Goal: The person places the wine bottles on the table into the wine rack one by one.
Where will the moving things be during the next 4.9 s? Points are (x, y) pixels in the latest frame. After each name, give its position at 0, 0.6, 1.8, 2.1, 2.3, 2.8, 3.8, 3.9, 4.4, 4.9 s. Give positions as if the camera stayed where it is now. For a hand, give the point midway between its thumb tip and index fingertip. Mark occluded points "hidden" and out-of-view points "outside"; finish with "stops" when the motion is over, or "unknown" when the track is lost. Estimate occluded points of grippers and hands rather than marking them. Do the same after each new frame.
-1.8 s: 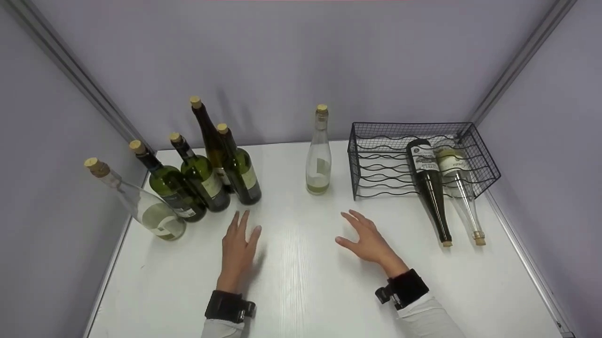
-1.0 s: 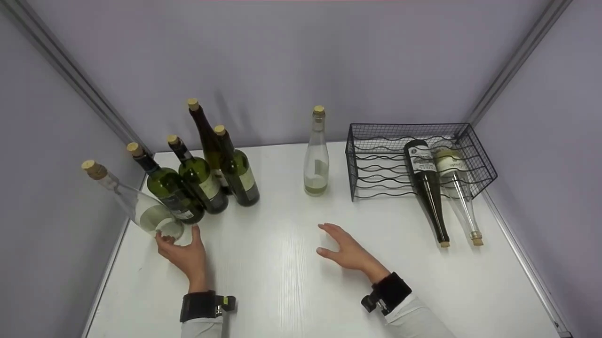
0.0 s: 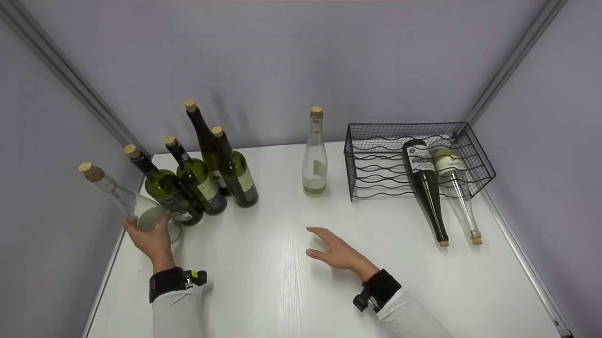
clear wine bottle with white and yellow label: (138, 207) (138, 209) (179, 210) (210, 212) (229, 217) (256, 224) (273, 232) (275, 232) (284, 230) (303, 225)
left hand: (143, 214) (147, 214) (178, 217) (202, 217) (217, 217) (242, 220) (266, 225) (267, 226) (275, 227) (285, 228)

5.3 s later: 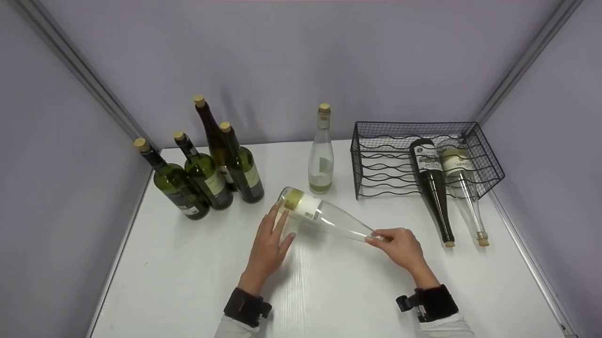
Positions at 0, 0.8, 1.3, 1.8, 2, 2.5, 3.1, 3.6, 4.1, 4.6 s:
clear wine bottle with white and yellow label: (328, 214) (372, 208) (389, 214) (407, 210) (407, 208) (415, 201) (404, 193) (403, 187) (403, 182) (402, 178)
left hand: (289, 222) (302, 230) stops
right hand: (368, 237) (408, 235) (431, 241) (450, 243) (449, 241) (449, 239) (432, 232) (422, 226) (416, 220) (413, 217)

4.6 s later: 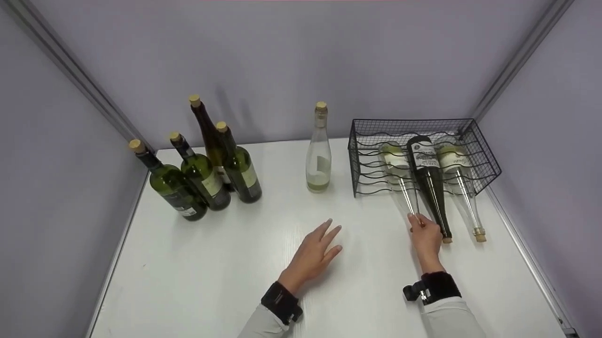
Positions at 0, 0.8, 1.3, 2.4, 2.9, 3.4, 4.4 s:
right hand: (411, 214) (406, 211) (403, 217) (403, 214) (395, 210) (372, 215) (344, 225)

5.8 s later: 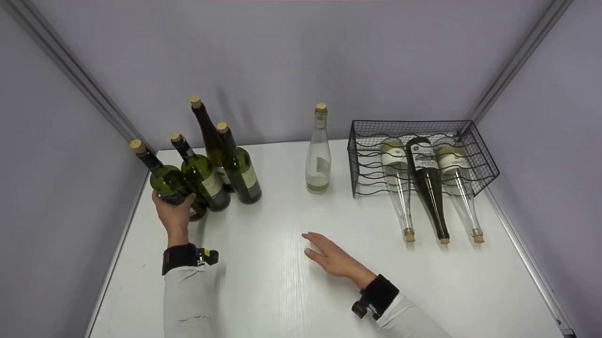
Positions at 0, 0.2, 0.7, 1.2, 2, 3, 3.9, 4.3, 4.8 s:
green wine bottle with dark label: (172, 186) (172, 186) (173, 192) (176, 196) (194, 194) (248, 210) (268, 226) (280, 234) (289, 236)
left hand: (171, 191) (173, 190) (176, 194) (176, 196) (195, 194) (248, 207) (269, 221) (278, 229) (289, 229)

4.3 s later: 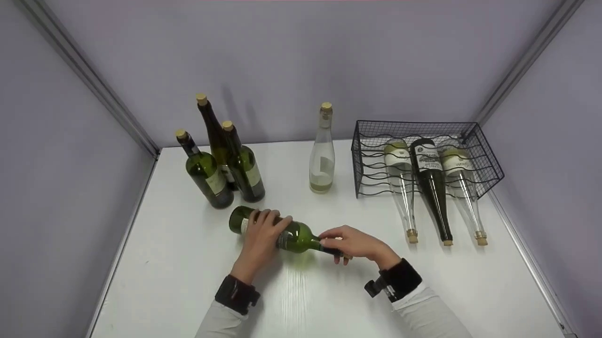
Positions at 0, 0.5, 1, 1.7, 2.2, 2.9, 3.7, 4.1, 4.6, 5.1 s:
green wine bottle with dark label: (283, 233) (292, 234) (301, 234) (326, 228) (348, 222) (381, 222) (407, 221) (404, 215) (394, 206) (387, 196)
left hand: (281, 227) (292, 228) (301, 230) (314, 230) (318, 233) (331, 239) (340, 242) (340, 242) (338, 242) (339, 237)
right hand: (317, 242) (320, 250) (330, 250) (355, 246) (377, 242) (411, 244) (441, 246) (434, 241) (415, 236) (397, 229)

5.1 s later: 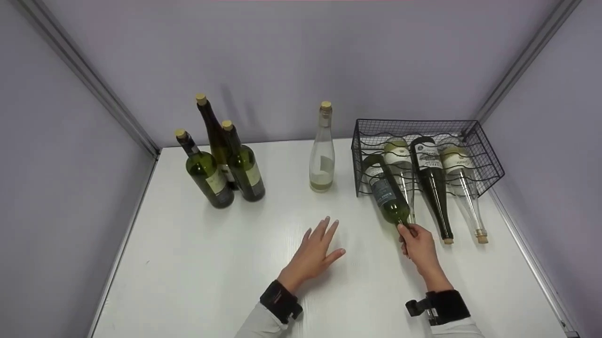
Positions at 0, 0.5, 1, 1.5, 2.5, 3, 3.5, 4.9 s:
green wine bottle with dark label: (387, 194) (380, 186) (376, 180) stops
right hand: (397, 228) (387, 219) (381, 211) (377, 207) stops

